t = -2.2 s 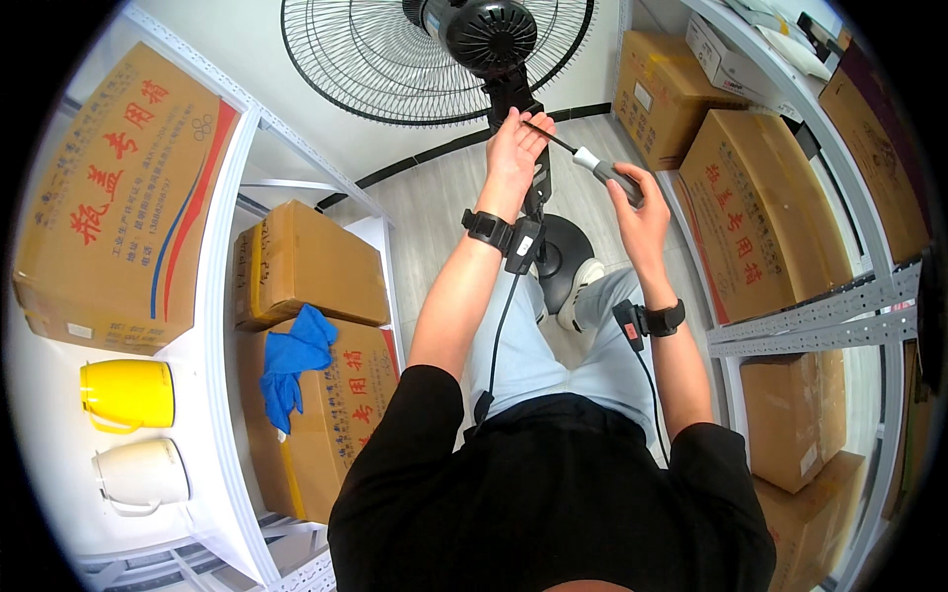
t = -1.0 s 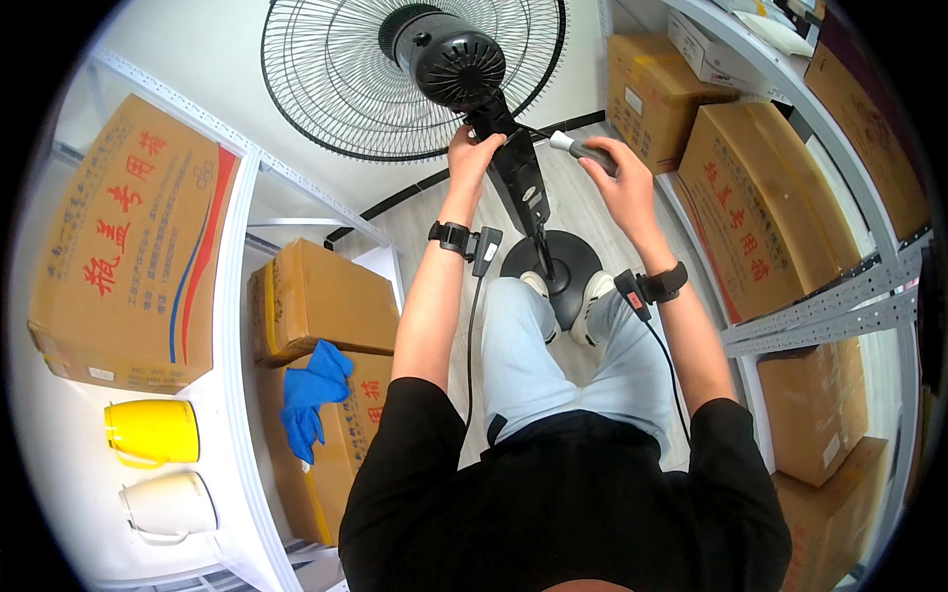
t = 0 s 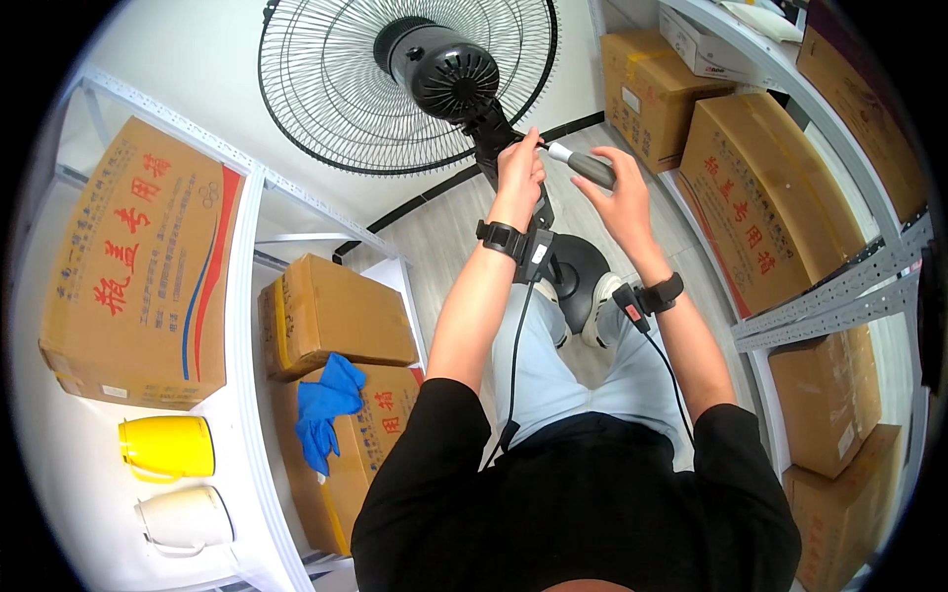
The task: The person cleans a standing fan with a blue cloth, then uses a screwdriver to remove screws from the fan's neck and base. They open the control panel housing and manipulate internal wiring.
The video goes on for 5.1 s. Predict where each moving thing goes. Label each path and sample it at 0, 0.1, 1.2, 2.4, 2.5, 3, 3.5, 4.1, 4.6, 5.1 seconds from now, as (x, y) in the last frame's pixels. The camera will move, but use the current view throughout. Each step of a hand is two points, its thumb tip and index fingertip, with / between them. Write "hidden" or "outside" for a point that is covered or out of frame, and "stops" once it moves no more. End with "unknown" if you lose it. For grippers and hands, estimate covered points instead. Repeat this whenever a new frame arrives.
grey and white screwdriver: (563, 154) (563, 154) (566, 157) (565, 162) (568, 157) (569, 159) (567, 158) (587, 178) (568, 161) (567, 163)
left hand: (531, 127)/(538, 142) (530, 125)/(537, 140) (537, 128)/(543, 143) (535, 131)/(539, 145) (539, 130)/(543, 145) (537, 131)/(544, 144) (536, 132)/(542, 143) (510, 138)/(535, 144) (529, 138)/(536, 146) (531, 138)/(543, 148)
right hand: (581, 175)/(595, 153) (584, 171)/(603, 149) (593, 165)/(604, 151) (590, 176)/(596, 172) (591, 170)/(604, 154) (594, 166)/(605, 152) (592, 171)/(594, 164) (616, 195)/(616, 182) (591, 180)/(596, 168) (588, 182)/(594, 175)

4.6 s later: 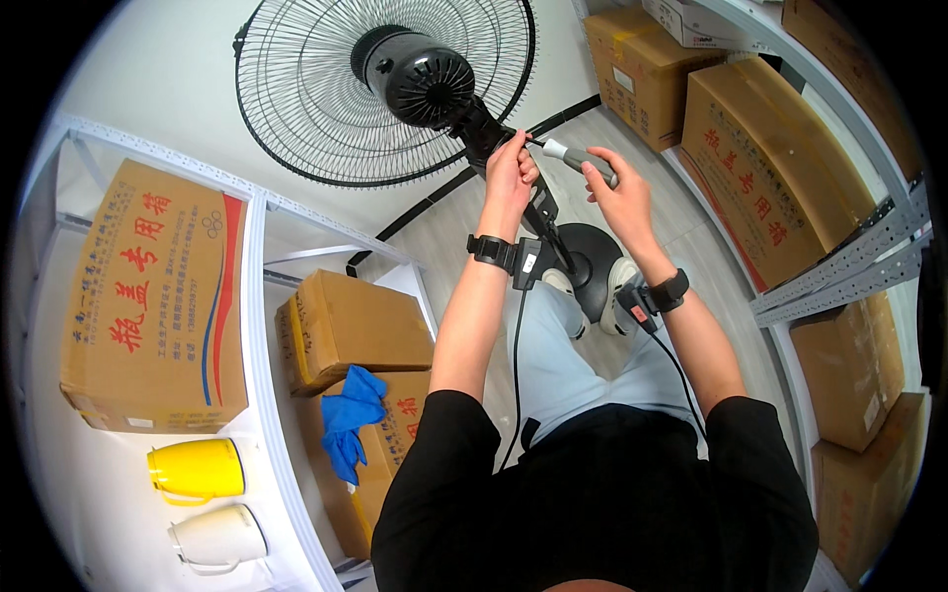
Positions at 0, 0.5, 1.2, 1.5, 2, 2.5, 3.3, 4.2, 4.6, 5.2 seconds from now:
grey and white screwdriver: (560, 151) (560, 152) (560, 151) (565, 148) (592, 185) (577, 214) (561, 211) (563, 211) (572, 203) (576, 207)
left hand: (518, 132)/(527, 139) (521, 131)/(534, 140) (522, 131)/(535, 138) (527, 140)/(537, 133) (511, 148)/(532, 155) (506, 218)/(513, 212) (500, 195)/(494, 177) (530, 180)/(540, 190) (534, 178)/(546, 185) (539, 182)/(546, 195)
right hand: (585, 168)/(589, 155) (583, 170)/(588, 162) (588, 157)/(592, 149) (591, 167)/(593, 151) (618, 204)/(617, 187) (599, 224)/(599, 213) (578, 226)/(581, 215) (591, 207)/(571, 222) (591, 208)/(589, 203) (609, 217)/(602, 238)

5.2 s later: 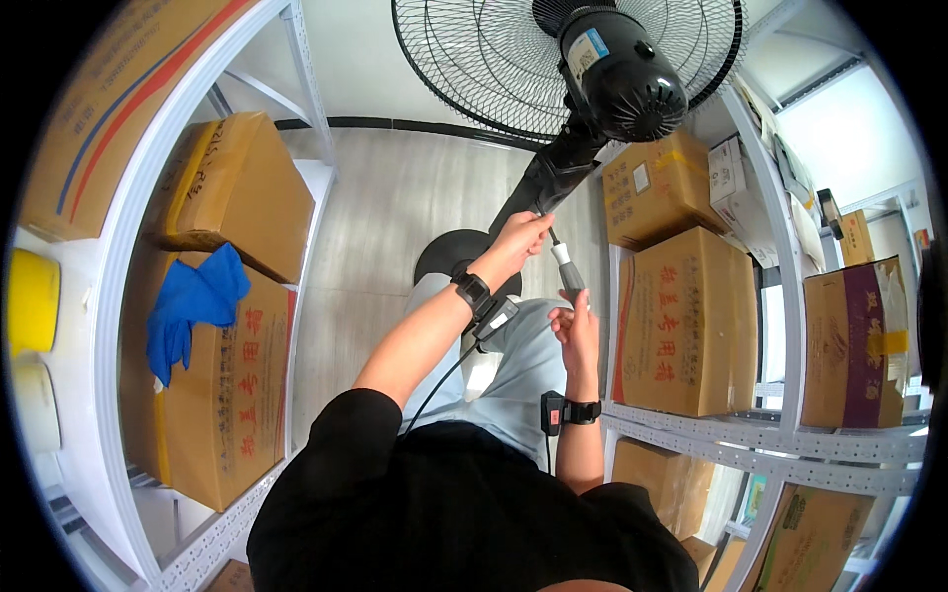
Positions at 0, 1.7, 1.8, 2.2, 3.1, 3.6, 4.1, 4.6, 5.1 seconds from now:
left hand: (551, 213)/(546, 227) (547, 215)/(547, 228) (547, 215)/(547, 228) (546, 215)/(548, 227) (544, 214)/(542, 227) (541, 214)/(542, 226) (537, 212)/(538, 221) (532, 213)/(538, 219) (524, 201)/(532, 211)
right hand: (586, 290)/(559, 296) (567, 283)/(580, 273) (568, 283)/(582, 272) (568, 284)/(581, 273) (565, 281)/(568, 271) (572, 282)/(565, 273) (573, 280)/(567, 272) (564, 280)/(560, 272) (570, 299)/(575, 289)

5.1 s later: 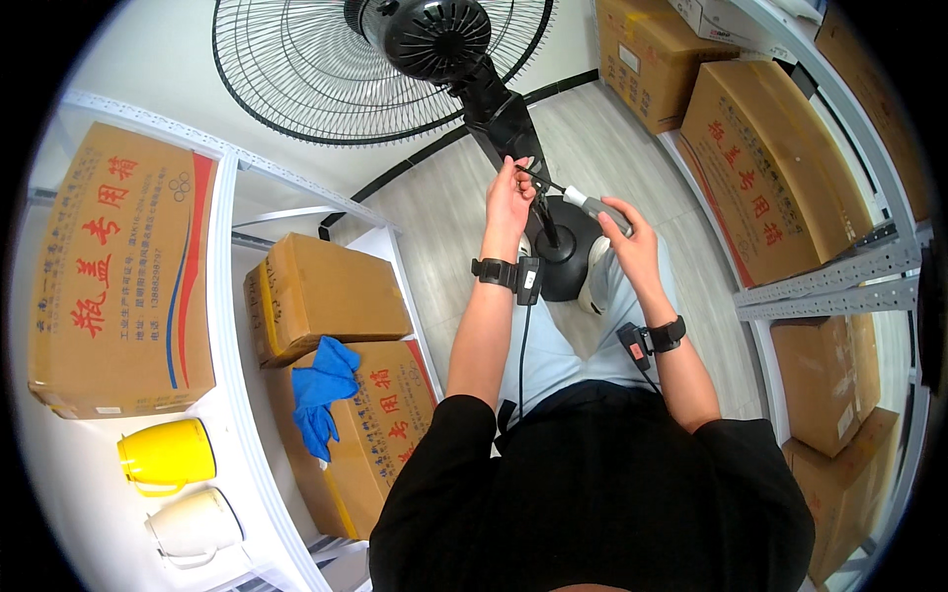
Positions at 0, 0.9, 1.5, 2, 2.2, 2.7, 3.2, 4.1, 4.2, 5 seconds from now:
grey and white screwdriver: (578, 198) (577, 155) (576, 156) (577, 156) (575, 159) (571, 158) (578, 158) stops
left hand: (509, 160)/(525, 162) (530, 173)/(536, 164) (543, 134)/(558, 138) (545, 132)/(555, 144) (544, 131)/(552, 144) (549, 134)/(555, 144) stops
right hand: (602, 217)/(604, 204) (599, 169)/(604, 159) (596, 185)/(597, 161) (595, 173)/(607, 160) (598, 170)/(600, 173) (599, 174)/(605, 170) (603, 170)/(614, 164) (605, 168)/(619, 156) stops

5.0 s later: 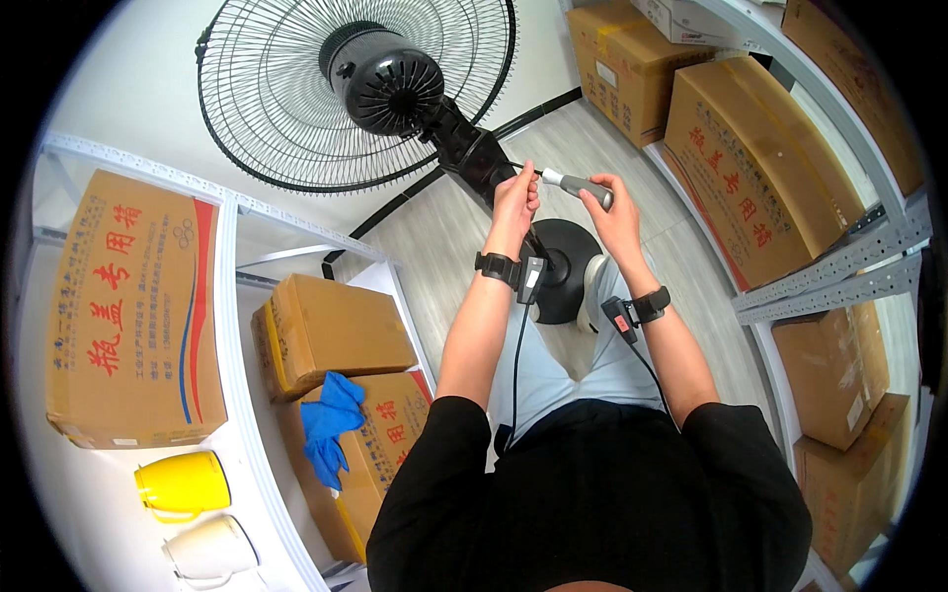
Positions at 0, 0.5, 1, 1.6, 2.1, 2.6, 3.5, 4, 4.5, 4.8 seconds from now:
grey and white screwdriver: (558, 179) (554, 179) (554, 186) (559, 181) (562, 183) (578, 204) (561, 245) (553, 238) stops
left hand: (528, 163)/(533, 176) (528, 160)/(531, 174) (525, 163)/(535, 172) (529, 162)/(535, 175) (535, 173)/(538, 169) (517, 178)/(530, 179) (506, 240)/(516, 236) (519, 229)/(532, 226) (535, 227)/(547, 223) (535, 226)/(548, 223)
right hand: (584, 192)/(594, 179) (582, 203)/(583, 181) (577, 192)/(586, 181) (577, 193)/(586, 178) (583, 194)/(588, 183) (603, 217)/(606, 206) (582, 254)/(584, 245) (570, 256)/(575, 242) (571, 244)/(573, 233) (579, 238)/(574, 251)

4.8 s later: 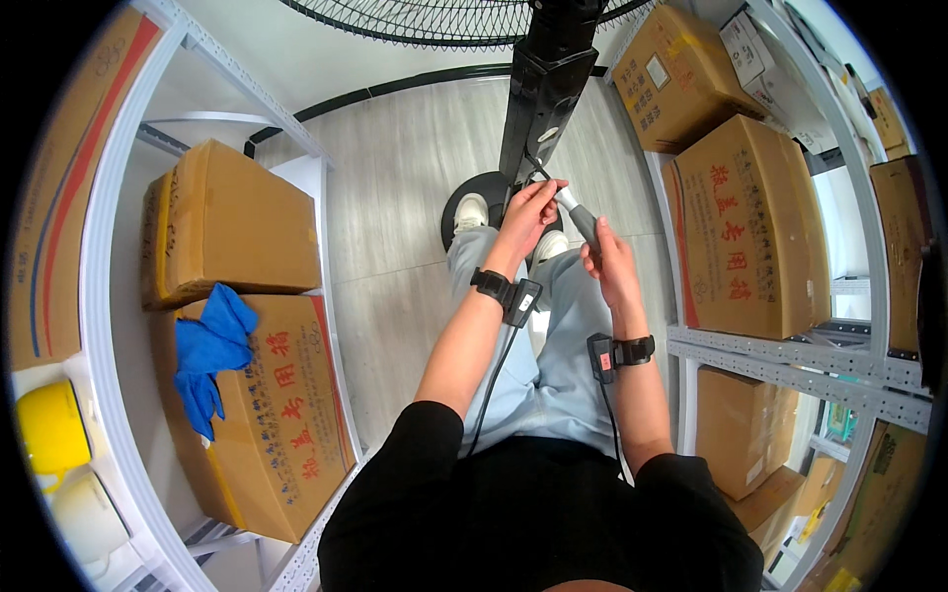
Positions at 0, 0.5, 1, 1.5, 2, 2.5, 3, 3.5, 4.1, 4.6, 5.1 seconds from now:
grey and white screwdriver: (569, 200) (569, 203) (572, 203) (573, 203) (573, 203) (572, 204) (572, 204) (572, 205) (574, 205) (573, 206) (583, 215)
left hand: (551, 183)/(566, 186) (552, 183)/(563, 187) (553, 182)/(562, 188) (553, 182)/(562, 188) (552, 180)/(562, 187) (551, 181)/(562, 185) (551, 181)/(560, 185) (555, 183)/(560, 190) (552, 183)/(561, 186) (551, 183)/(564, 186) (539, 185)/(550, 175)
right hand: (601, 221)/(582, 230) (593, 231)/(594, 222) (590, 235)/(599, 223) (591, 235)/(600, 225) (597, 233)/(601, 225) (595, 232)/(603, 222) (603, 230)/(599, 222) (607, 227)/(597, 223) (600, 230)/(596, 221) (600, 228)/(590, 224) (601, 245)/(608, 230)

